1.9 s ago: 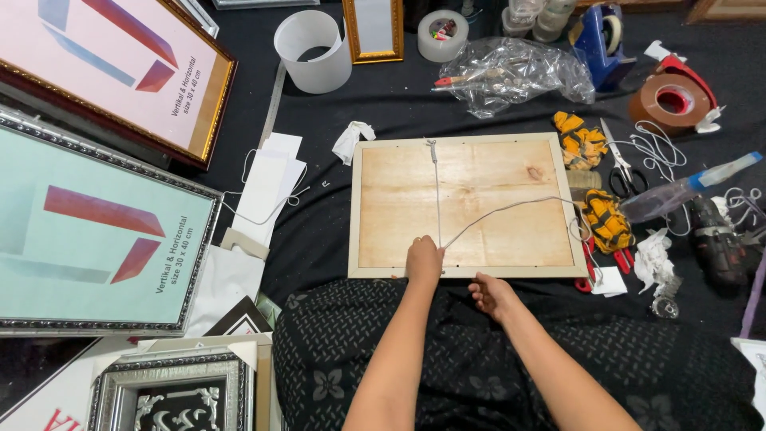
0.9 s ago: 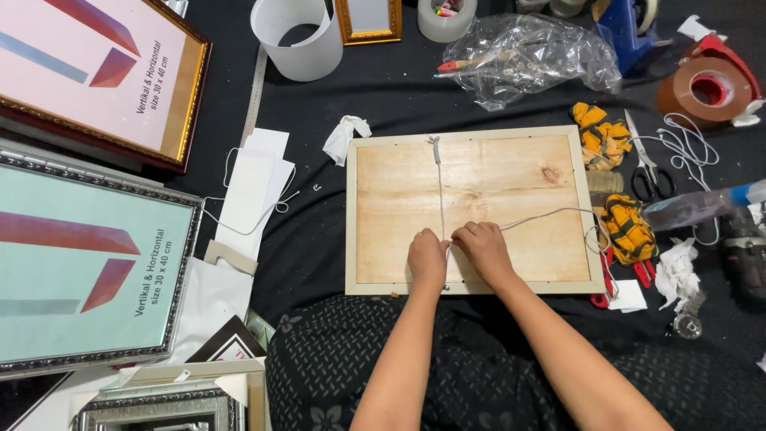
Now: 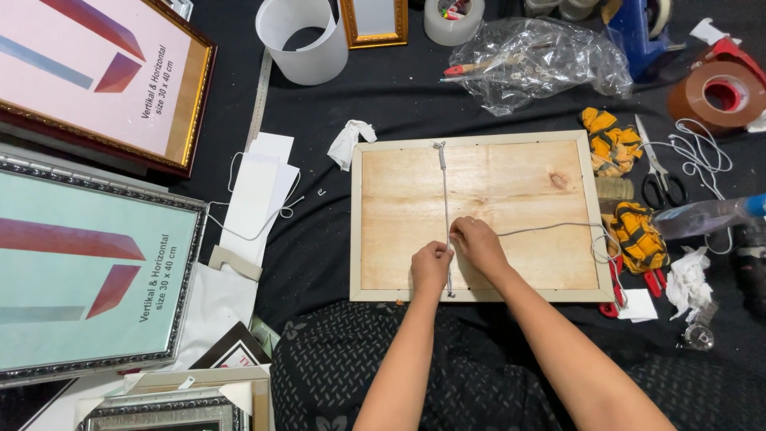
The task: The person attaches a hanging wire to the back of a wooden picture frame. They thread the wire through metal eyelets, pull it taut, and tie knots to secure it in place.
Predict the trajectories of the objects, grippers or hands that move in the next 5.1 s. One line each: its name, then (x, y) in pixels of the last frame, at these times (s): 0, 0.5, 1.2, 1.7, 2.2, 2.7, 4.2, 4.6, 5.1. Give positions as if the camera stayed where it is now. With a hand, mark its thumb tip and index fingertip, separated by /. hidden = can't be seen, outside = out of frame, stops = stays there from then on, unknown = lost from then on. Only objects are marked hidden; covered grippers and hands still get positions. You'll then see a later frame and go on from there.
grey hanging cord: (505, 235) (506, 235) (510, 260) (509, 266) (508, 269) (507, 250) (508, 232) (494, 237) (514, 232)
right hand: (450, 237)/(453, 234) (452, 237)/(453, 234) (451, 265)/(452, 262) (449, 264)/(446, 262) (445, 265)/(450, 269) (462, 253)/(460, 260) (463, 269)/(465, 265) (547, 239)/(568, 222) (447, 253)/(452, 252)

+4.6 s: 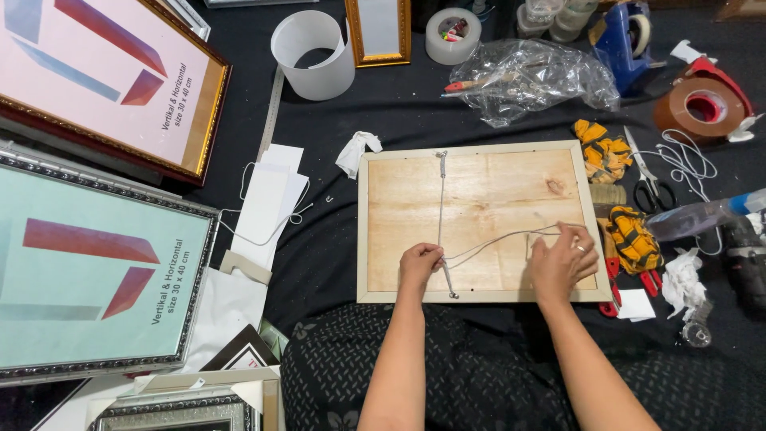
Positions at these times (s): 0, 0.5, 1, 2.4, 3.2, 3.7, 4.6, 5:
grey hanging cord: (491, 243) (509, 238) (511, 240) (511, 243) (506, 243) (507, 242) (461, 248) (484, 241)
right hand: (540, 244)/(559, 227) (446, 259)/(450, 257) (451, 262)/(453, 259) (451, 257)/(455, 256) (448, 265)/(446, 259) (443, 264)/(450, 265) (482, 240)/(482, 249) (552, 205)/(554, 219)

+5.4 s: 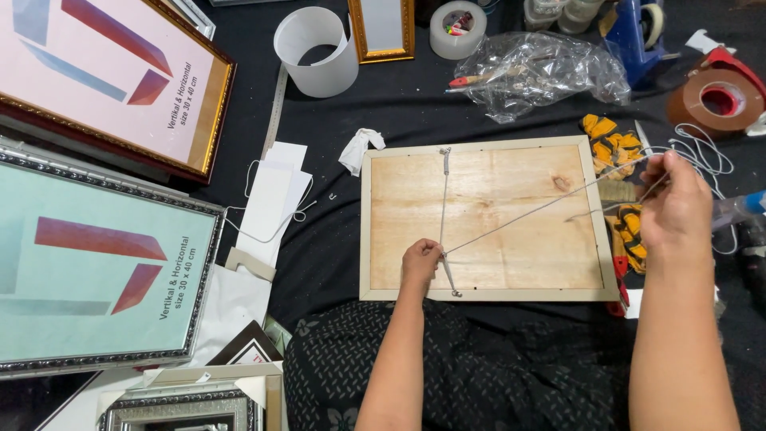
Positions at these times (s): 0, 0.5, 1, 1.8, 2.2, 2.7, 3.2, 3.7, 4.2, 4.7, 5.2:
grey hanging cord: (503, 225) (499, 224) (496, 223) (496, 223) (497, 223) (497, 222) (497, 223) (497, 220) (481, 234) (502, 222) (514, 210)
right hand: (669, 155)/(662, 158) (448, 260)/(446, 256) (444, 255)/(449, 254) (453, 262)/(445, 260) (444, 270)/(446, 262) (439, 273)/(445, 266) (449, 263)/(454, 265) (454, 249)/(453, 252) (538, 191)/(538, 201) (646, 142)/(639, 159) (453, 257)/(449, 252)

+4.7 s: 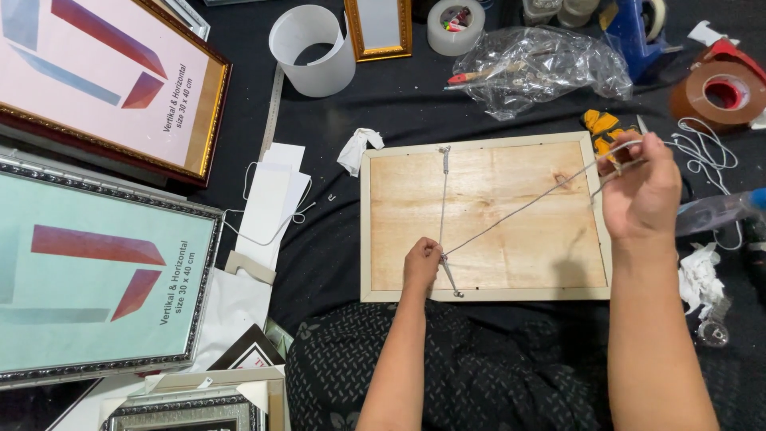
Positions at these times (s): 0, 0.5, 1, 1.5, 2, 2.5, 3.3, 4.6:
grey hanging cord: (503, 220) (515, 207) (514, 207) (507, 207) (504, 206) (499, 206) (481, 232) (505, 198)
right hand: (648, 138)/(642, 156) (454, 256)/(450, 250) (451, 259)/(453, 256) (447, 258)/(444, 260) (444, 270)/(449, 270) (454, 263)/(457, 268) (540, 175)/(537, 187) (453, 257)/(452, 254)

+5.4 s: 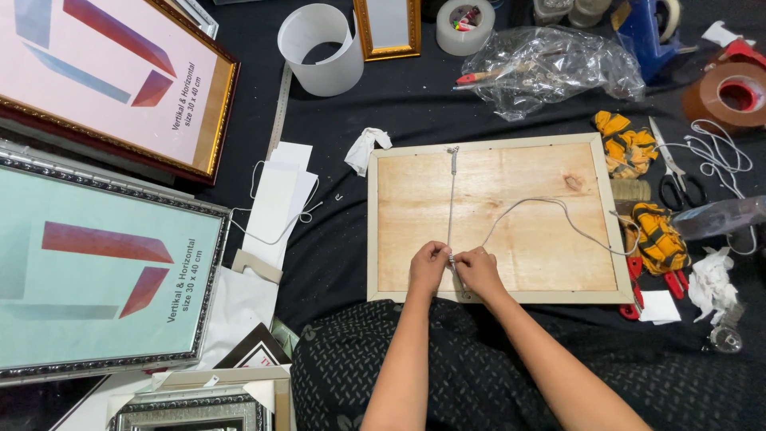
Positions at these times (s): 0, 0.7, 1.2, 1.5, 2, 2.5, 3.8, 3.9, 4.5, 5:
grey hanging cord: (510, 208) (511, 208) (512, 211) (511, 211) (511, 209) (504, 234) (522, 213) stops
right hand: (455, 263)/(450, 262) (458, 259)/(458, 257) (457, 262)/(457, 261) (458, 264)/(451, 264) (456, 270)/(459, 267) (463, 257)/(461, 263) (471, 245)/(466, 238) (456, 265)/(455, 258) (459, 260)/(464, 259) (458, 267)/(454, 267)

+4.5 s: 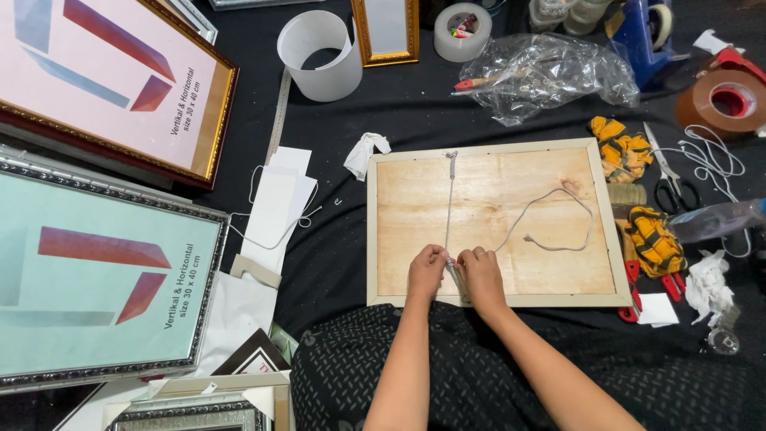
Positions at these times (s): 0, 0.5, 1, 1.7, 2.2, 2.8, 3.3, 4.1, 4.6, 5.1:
grey hanging cord: (518, 219) (516, 222) (516, 222) (469, 249) (490, 241) (514, 221) (513, 225) (512, 223) (509, 221) (471, 255)
right hand: (456, 266)/(461, 265) (456, 273)/(452, 273) (457, 274)/(459, 274) (476, 231)/(474, 238) (560, 174)/(552, 182) (455, 267)/(454, 265) (457, 270)/(458, 268) (448, 279)/(458, 279) (458, 273)/(463, 275) (488, 236)/(486, 243)

